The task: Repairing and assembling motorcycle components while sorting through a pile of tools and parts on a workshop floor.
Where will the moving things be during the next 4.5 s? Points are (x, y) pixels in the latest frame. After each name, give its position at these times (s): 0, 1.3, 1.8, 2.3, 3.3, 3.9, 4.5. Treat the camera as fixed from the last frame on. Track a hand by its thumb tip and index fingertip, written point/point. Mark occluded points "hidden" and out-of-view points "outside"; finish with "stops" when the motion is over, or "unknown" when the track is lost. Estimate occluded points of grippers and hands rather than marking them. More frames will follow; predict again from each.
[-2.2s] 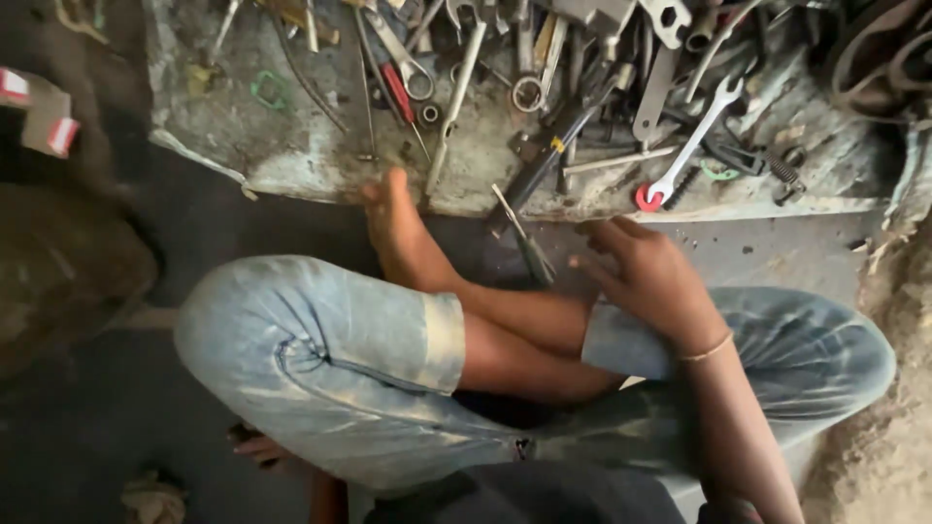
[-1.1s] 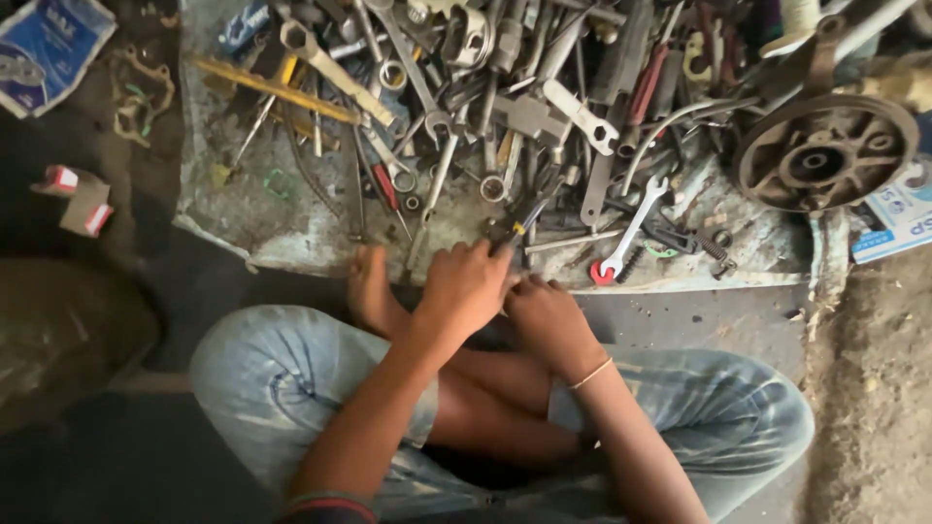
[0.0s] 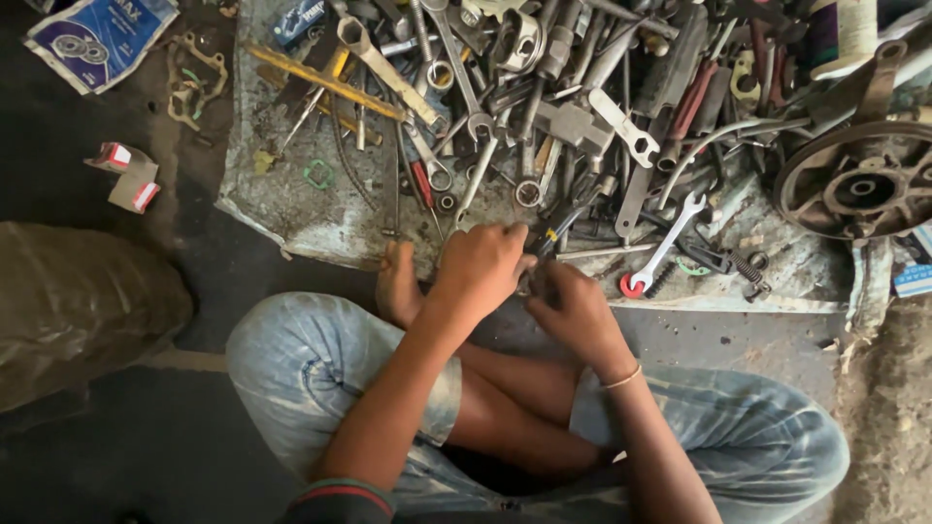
green-handled screwdriver: hidden (509, 256) (506, 262) (485, 252) (540, 261) (509, 242) (499, 255)
left hand: (533, 260)/(516, 240) (522, 212)/(486, 160) (514, 211)/(494, 201) (495, 200)/(486, 207) (540, 232)/(549, 236) (501, 191)/(508, 197) (499, 198)/(498, 205)
right hand: (532, 302)/(544, 282) (506, 309)/(509, 293) (500, 308)/(504, 297) (486, 301)/(498, 268) (516, 283)/(524, 243) (512, 269)/(495, 275) (498, 279)/(489, 284)

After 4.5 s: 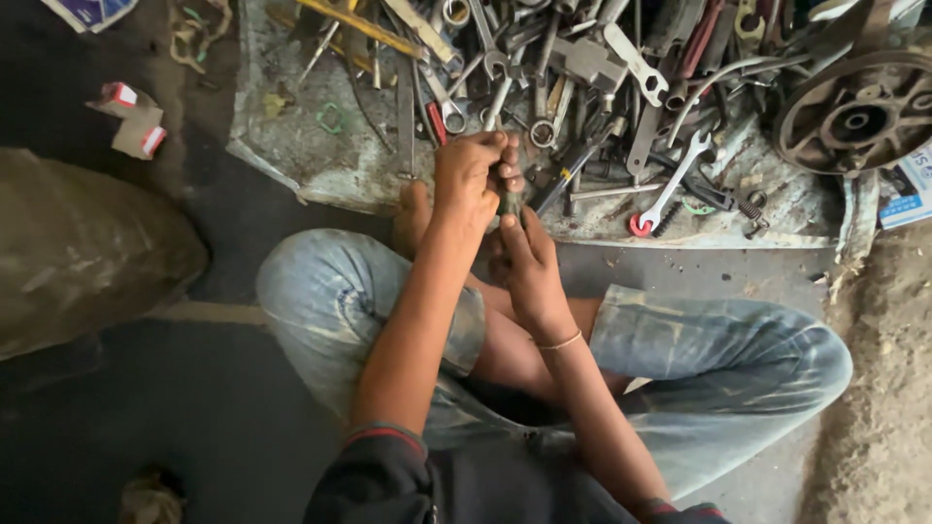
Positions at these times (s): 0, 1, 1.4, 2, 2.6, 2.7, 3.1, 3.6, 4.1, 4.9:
green-handled screwdriver: (508, 195) (536, 183) (537, 186) (530, 186) (521, 181) (520, 180) (526, 188) (527, 193) (532, 197) (575, 213)
left hand: (507, 135)/(507, 142) (520, 115)/(556, 114) (526, 119)/(563, 117) (523, 116)/(548, 111) (505, 110)/(530, 110) (505, 111)/(530, 112) (526, 128)/(545, 107) (529, 129)/(540, 126) (536, 133)/(544, 131) (552, 133)/(576, 153)
right hand: (507, 219)/(498, 226) (576, 219)/(518, 200) (577, 221)/(520, 198) (582, 222)/(516, 200) (585, 223)/(514, 197) (586, 223)/(514, 197) (547, 238)/(505, 201) (541, 232)/(514, 206) (541, 230)/(521, 203) (557, 235)/(549, 207)

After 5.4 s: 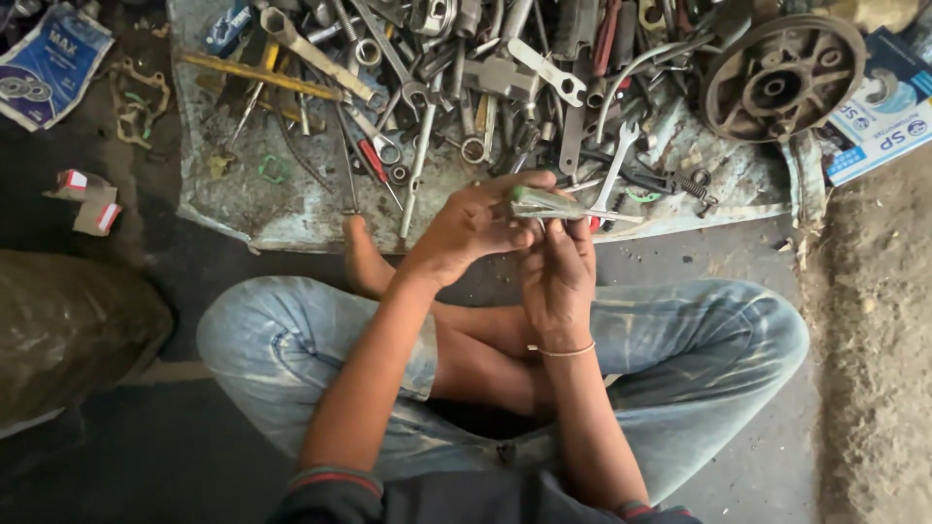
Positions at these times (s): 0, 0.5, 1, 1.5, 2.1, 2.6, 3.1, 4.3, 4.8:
green-handled screwdriver: (571, 210) (498, 192) (505, 210) (486, 231) (488, 234) (475, 214) hidden (479, 196) (510, 209)
left hand: (530, 239)/(547, 181) (494, 195)/(511, 160) (496, 192)/(522, 176) (486, 178)/(494, 197) (482, 180)/(491, 197) (467, 157)/(494, 181) (490, 219)/(492, 203) (469, 122)/(483, 136) (527, 148)/(510, 172)
right hand: (558, 226)/(561, 194) (532, 234)/(532, 239) (505, 240)/(492, 247) (489, 245)/(486, 264) (492, 247)/(487, 265) (472, 305)/(468, 247) (493, 205)/(489, 240) (475, 222)/(481, 210) (501, 231)/(486, 236)

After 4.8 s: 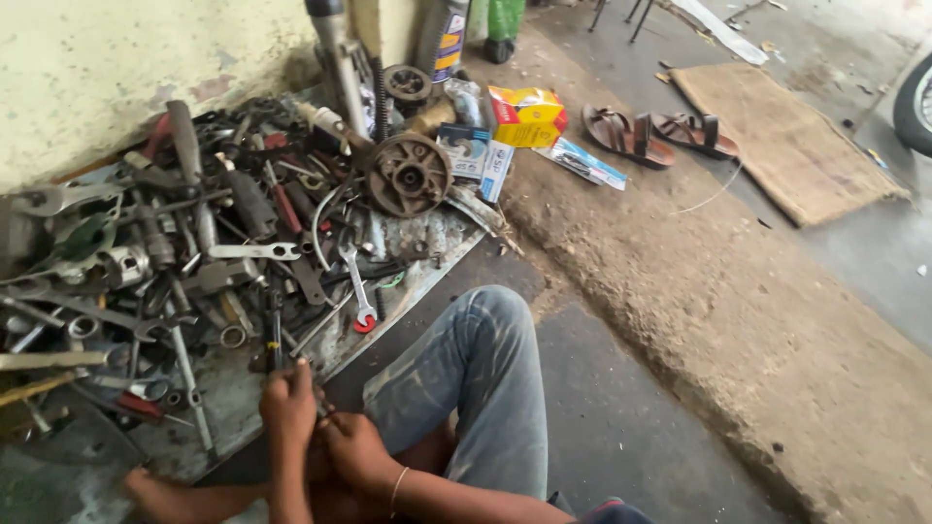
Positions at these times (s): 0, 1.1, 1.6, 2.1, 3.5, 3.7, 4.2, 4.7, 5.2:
green-handled screwdriver: (320, 406) (374, 438) hidden hidden (318, 397) (317, 395) (339, 452) (367, 463) (359, 451)
left hand: (302, 360)/(307, 382) (363, 430)/(375, 443) (365, 425)/(386, 433) (360, 422)/(382, 459) (349, 398)/(357, 410) (325, 413)/(344, 429) (245, 442)/(282, 423) (326, 424)/(336, 428) (349, 420)/(359, 419)
right hand: (321, 425)/(314, 439) (352, 370)/(352, 372) (331, 360)/(337, 389) (321, 342)/(335, 370) (301, 333)/(305, 362) (292, 329)/(287, 358) (333, 459)/(332, 475) (353, 461)/(361, 483) (368, 455)/(372, 474)

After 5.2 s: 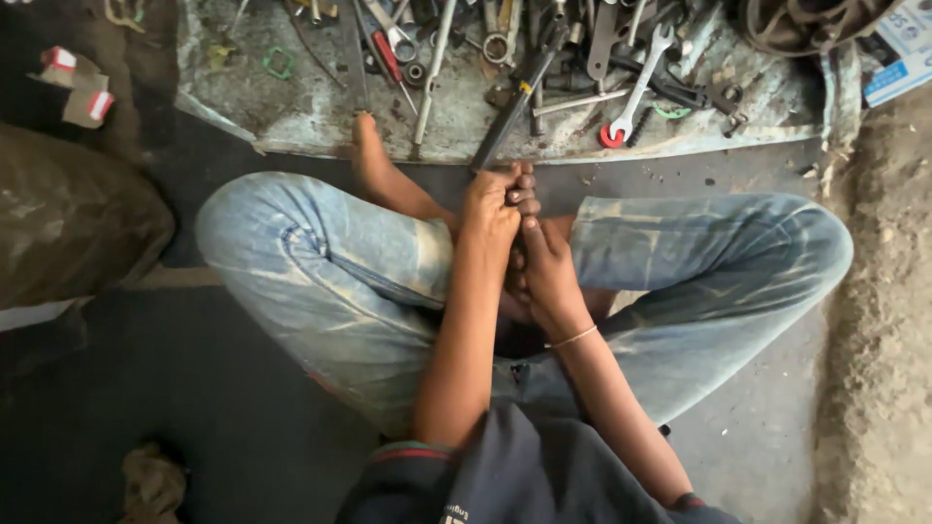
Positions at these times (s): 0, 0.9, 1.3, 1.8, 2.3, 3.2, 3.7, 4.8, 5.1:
green-handled screwdriver: (515, 204) (517, 170) (466, 110) (421, 62) (372, 11) stops
small red-handled screwdriver: (395, 73) (395, 73) (395, 73) (395, 73) (395, 73) outside outside hidden hidden
dark metal rod with yellow mark: (524, 87) (524, 87) (524, 87) (524, 87) (524, 87) (524, 87) (524, 87) (524, 87) (463, 4)
left hand: (518, 159)/(526, 167) (464, 94)/(479, 98) (327, 1)/(325, 7) (378, 28)/(357, 34) (431, 102)/(430, 93) (345, 46)/(324, 6) outside outside (484, 30)/(446, 9)
right hand: (529, 220)/(520, 239) (518, 201)/(529, 184) (475, 151)/(485, 110) (445, 125)/(440, 65) (465, 86)/(470, 35) (481, 88)/(489, 30) (494, 24)/outside outside outside

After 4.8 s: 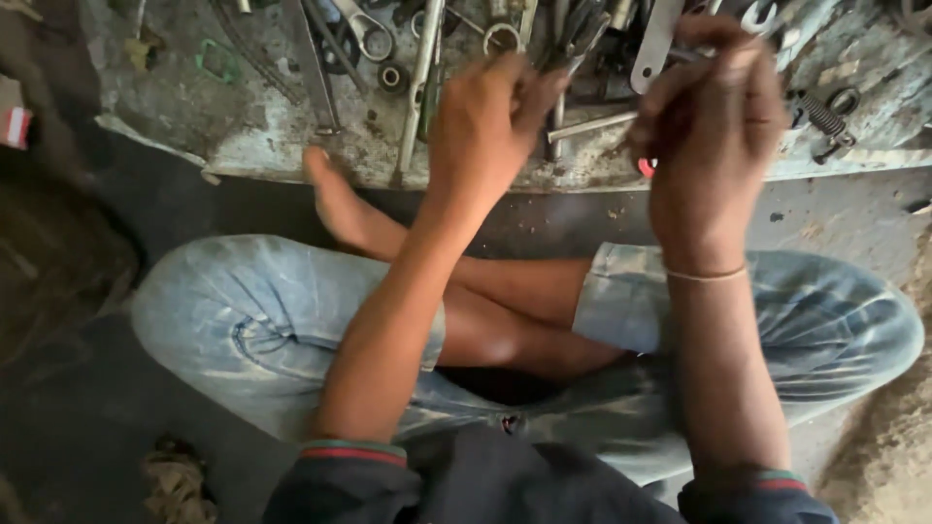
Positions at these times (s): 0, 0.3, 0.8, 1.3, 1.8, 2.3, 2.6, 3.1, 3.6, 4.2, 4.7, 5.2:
small red-handled screwdriver: hidden hidden hidden (573, 139) (547, 149) (543, 153) (539, 184) (539, 182) (533, 180) (551, 191) (598, 221) (613, 229)
dark metal rod with yellow mark: (565, 65) (543, 105) (520, 80) (467, 56) (480, 71) (478, 67) (462, 50) (476, 49) (460, 47) (415, 39) stops
left hand: (572, 93)/(536, 92) (556, 119)/(513, 87) (525, 92)/(521, 74) (436, 38)/(491, 16) (453, 53)/(507, 42) (442, 49)/(502, 40) (434, 42)/(475, 14) (453, 37)/(473, 4) (434, 36)/outside (391, 31)/(428, 3) (387, 20)/outside (379, 17)/(423, 5)
right hand: (731, 57)/(673, 61) (825, 42)/(745, 44) (769, 42)/(695, 50) (565, 147)/(551, 128) (553, 144)/(527, 121) (544, 177)/(504, 162) (548, 201)/(493, 186) (552, 198)/(500, 179) (546, 193)/(497, 175) (538, 197)/(510, 183) (549, 237)/(546, 211) (576, 277)/(586, 238)

